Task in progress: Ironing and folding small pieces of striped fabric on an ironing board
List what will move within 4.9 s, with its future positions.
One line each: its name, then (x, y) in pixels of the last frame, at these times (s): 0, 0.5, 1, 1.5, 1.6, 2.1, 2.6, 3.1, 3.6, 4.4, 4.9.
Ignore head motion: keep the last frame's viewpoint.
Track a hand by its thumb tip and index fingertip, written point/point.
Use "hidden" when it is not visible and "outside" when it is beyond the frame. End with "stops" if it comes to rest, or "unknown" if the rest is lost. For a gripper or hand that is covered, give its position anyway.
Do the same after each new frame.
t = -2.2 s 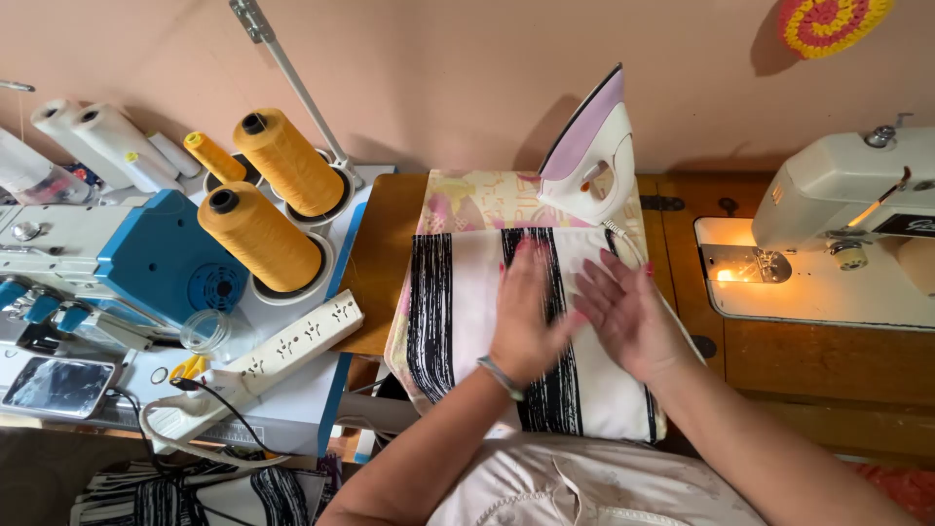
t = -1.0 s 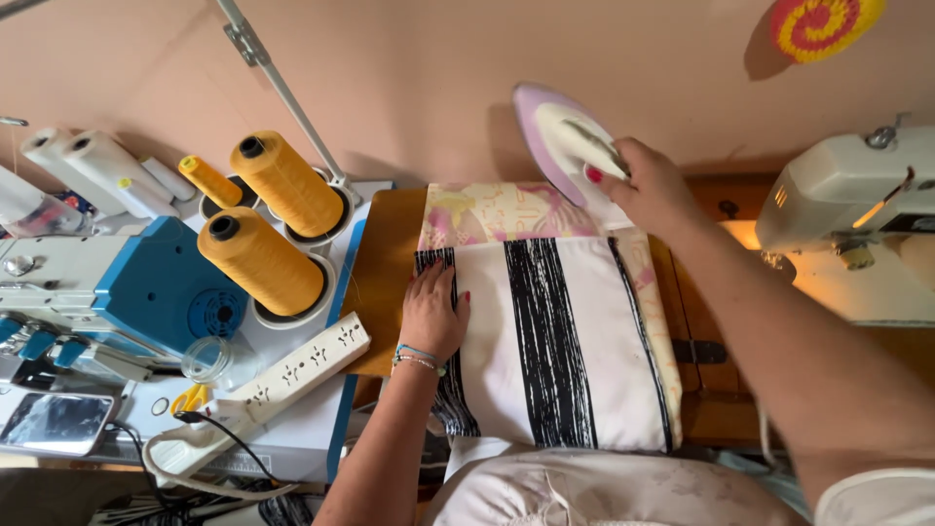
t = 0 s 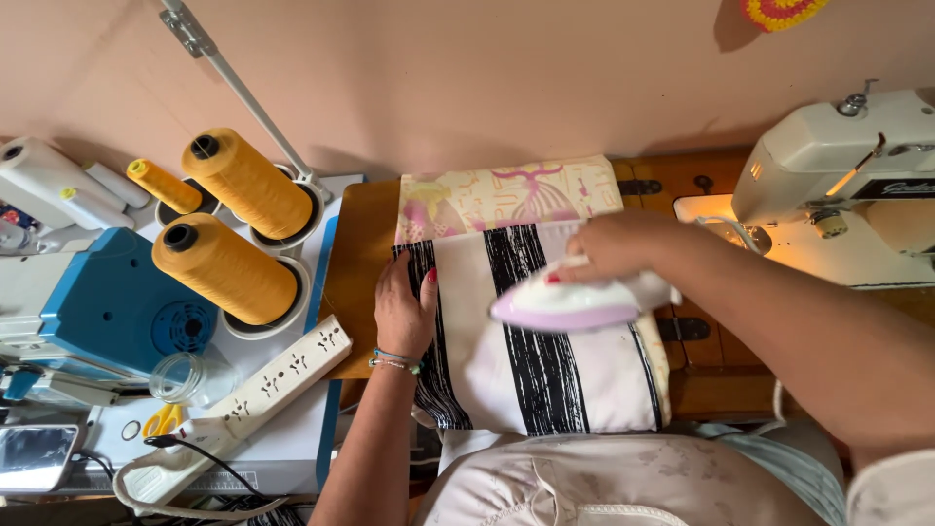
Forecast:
white and lilac iron: (577, 300) (576, 289) (557, 215) (559, 215) (559, 216) (618, 130) (676, 170) (682, 163) (682, 163) (676, 176) (566, 258)
black and white striped fabric: (529, 333) (531, 327) (525, 329) (527, 331) (526, 332) (527, 329) (526, 329) (524, 326) (518, 228) (522, 245) (517, 240)
left hand: (434, 273)/(406, 253) (434, 272)/(406, 254) (438, 278)/(407, 255) (440, 286)/(409, 258) (440, 286)/(409, 259) (442, 287)/(412, 258) (443, 288)/(416, 260) (433, 239)/(420, 242) (407, 159)/(409, 123) (427, 283)/(390, 248) (419, 284)/(418, 259)
right hand: (555, 275)/(584, 272) (552, 267)/(585, 257) (535, 180)/(568, 177) (534, 180)/(564, 182) (533, 179)/(566, 181) (628, 144)/(657, 153) (666, 219)/(690, 220) (577, 236)/(567, 206) (577, 157)/(583, 130) (664, 244)/(683, 239) (554, 231)/(580, 216)

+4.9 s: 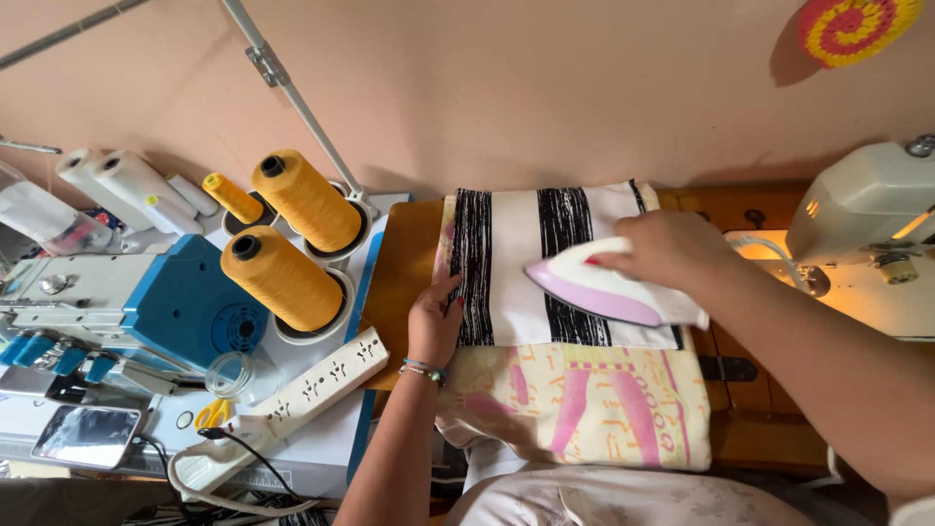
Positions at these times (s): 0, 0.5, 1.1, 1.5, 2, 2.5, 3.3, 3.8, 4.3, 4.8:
white and lilac iron: (611, 286) (592, 257) (583, 266) (498, 262) (544, 289) (587, 300) (634, 340) (612, 254) (623, 303) (615, 290)
left hand: (459, 302)/(460, 277) (458, 305)/(457, 278) (457, 304)/(451, 277) (422, 298)/(418, 270) (428, 326)/(424, 306) (451, 324)/(447, 310) stops
right hand: (599, 258)/(626, 245) (576, 245)/(603, 229) (563, 252)/(604, 237) (464, 244)/(505, 242) (509, 270)/(549, 259) (564, 283)/(587, 273) (613, 325)/(649, 312) (588, 235)/(616, 215) (603, 292)/(629, 274) (590, 292)/(622, 272)

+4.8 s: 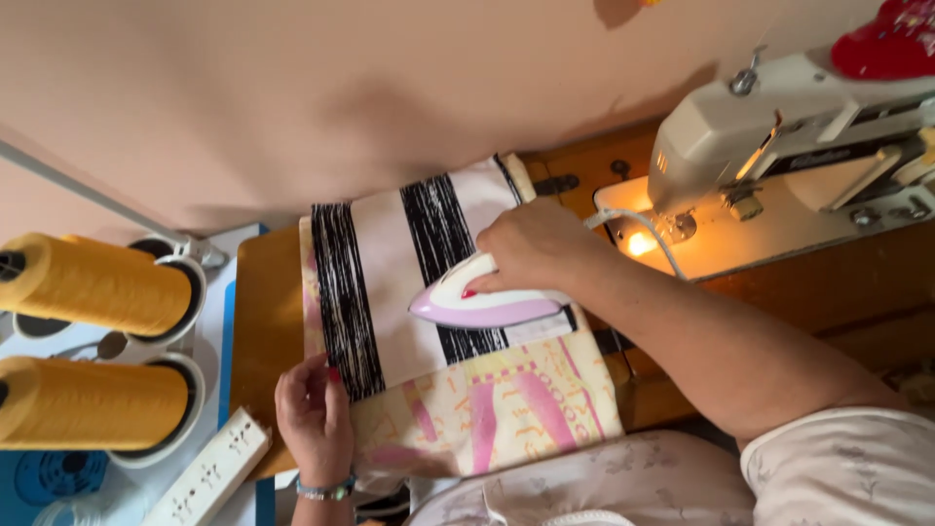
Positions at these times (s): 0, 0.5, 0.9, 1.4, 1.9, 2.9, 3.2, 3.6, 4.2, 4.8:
white and lilac iron: (488, 295) (491, 310) (499, 363) (496, 360) (492, 359) (504, 279) (486, 366) (385, 272) (418, 275) (539, 335)
black and white striped fabric: (435, 270) (435, 276) (431, 280) (431, 278) (429, 276) (424, 276) (418, 283) (421, 314) (421, 314) (428, 284)
left hand: (330, 377)/(322, 360) (330, 377)/(326, 359) (332, 377)/(328, 360) (330, 376)/(328, 364) (332, 378)/(330, 364) (327, 377)/(322, 367) (305, 381)/(304, 365) (280, 403)/(284, 367) (293, 415)/(286, 372) (376, 371)/(372, 369)
right hand: (470, 295)/(500, 260) (475, 310)/(509, 276) (488, 360)/(513, 325) (485, 357)/(511, 324) (487, 358)/(511, 322) (477, 275)/(508, 240) (473, 364)/(502, 325) (343, 268)/(388, 232) (374, 262)/(421, 234) (536, 315)/(566, 288)

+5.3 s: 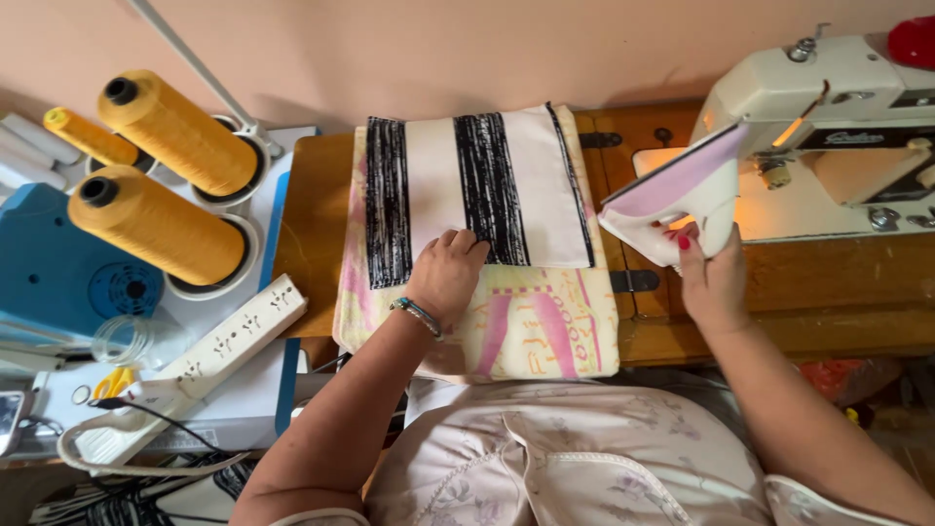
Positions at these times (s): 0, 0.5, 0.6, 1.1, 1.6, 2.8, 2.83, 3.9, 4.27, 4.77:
white and lilac iron: (676, 197) (678, 189) (678, 189) (678, 189) (678, 189) (434, 178) (425, 177) (547, 198) (558, 282) (538, 155)
black and white striped fabric: (479, 194) (476, 191) (474, 194) (478, 236) (478, 255) (466, 258) (465, 259) (483, 255) stops
left hand: (475, 259)/(484, 255) (419, 275)/(428, 253) (420, 280)/(428, 259) (420, 332)/(431, 315) (435, 345)/(437, 322) (367, 261)/(354, 220) (368, 262)/(355, 221) (365, 272)/(362, 226) (373, 271)/(368, 227) (375, 271)/(368, 227)
right hand: (690, 237)/(698, 233) (552, 265)/(537, 242) (554, 263)/(540, 249) (589, 323)/(568, 320) (700, 262)/(749, 243) (414, 171)/(430, 144) (403, 169)/(421, 142) (534, 186)/(541, 150) (556, 272)/(576, 252) (521, 128)/(551, 114)

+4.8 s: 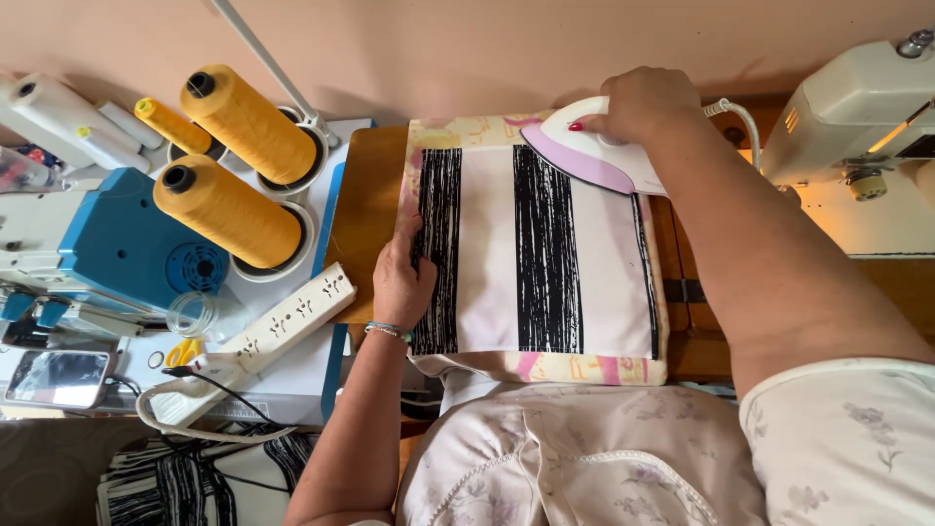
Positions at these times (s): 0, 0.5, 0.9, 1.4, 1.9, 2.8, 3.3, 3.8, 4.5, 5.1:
white and lilac iron: (596, 150) (603, 270) (824, 238) outside (898, 267) stops
black and white striped fabric: (533, 250) (541, 249) (536, 251) (536, 250) (536, 251) (534, 231) (536, 153) (535, 288) (531, 261) (534, 257)
left hand: (423, 261)/(419, 218) (422, 260)/(419, 220) (431, 260)/(426, 224) (432, 259)/(429, 226) (436, 257)/(422, 221) (428, 116)/(422, 112) (359, 195)/(361, 181) (397, 342)/(401, 334) (414, 227)/(409, 221) (443, 232)/(424, 211)
right hand: (581, 122)/(613, 108) (593, 259)/(623, 236) (851, 275)/(871, 267) outside outside (615, 124)/(616, 116) (722, 169)/(728, 163) (678, 346)/(668, 331) (627, 208)/(628, 199) (619, 216)/(623, 190)

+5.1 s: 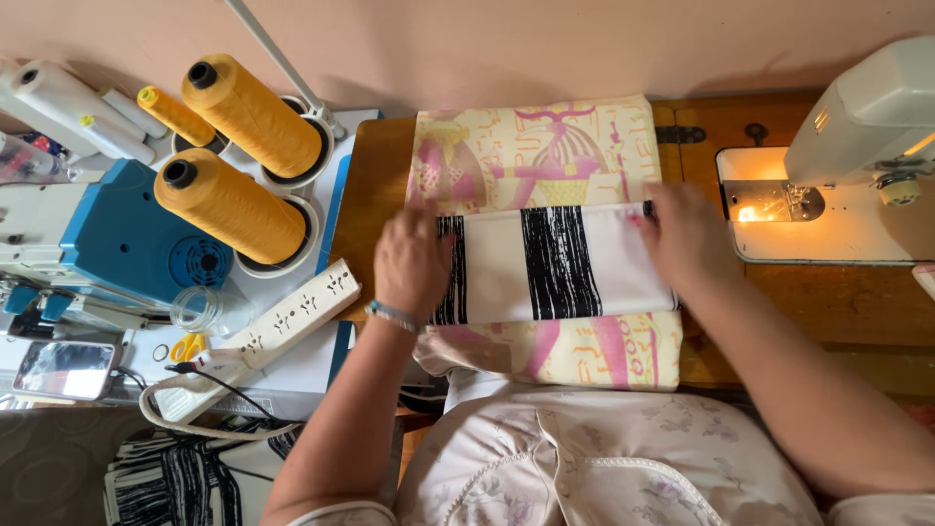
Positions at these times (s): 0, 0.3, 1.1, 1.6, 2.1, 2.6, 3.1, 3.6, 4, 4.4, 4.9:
black and white striped fabric: (549, 263) (541, 262) (544, 255) (545, 257) (547, 248) (559, 214) (604, 291) (595, 287) (590, 298) (596, 351) (564, 345)
left hand: (455, 236)/(436, 213) (536, 296)/(517, 239) (448, 229)/(425, 208) (440, 214)/(438, 206) (424, 207)/(421, 192) (465, 206)/(451, 159) (574, 268)/(555, 199) (583, 287)/(566, 204) (585, 320)/(602, 248) (603, 332)/(585, 312) (530, 317)/(515, 302)
right hand: (639, 222)/(644, 195) (555, 284)/(566, 232) (635, 212)/(645, 195) (643, 203)/(645, 188) (673, 199)/(676, 181) (673, 179)/(687, 156) (588, 264)/(604, 243) (592, 279)/(597, 265) (607, 305)/(618, 276) (604, 335)/(626, 306) (610, 360)/(632, 321)

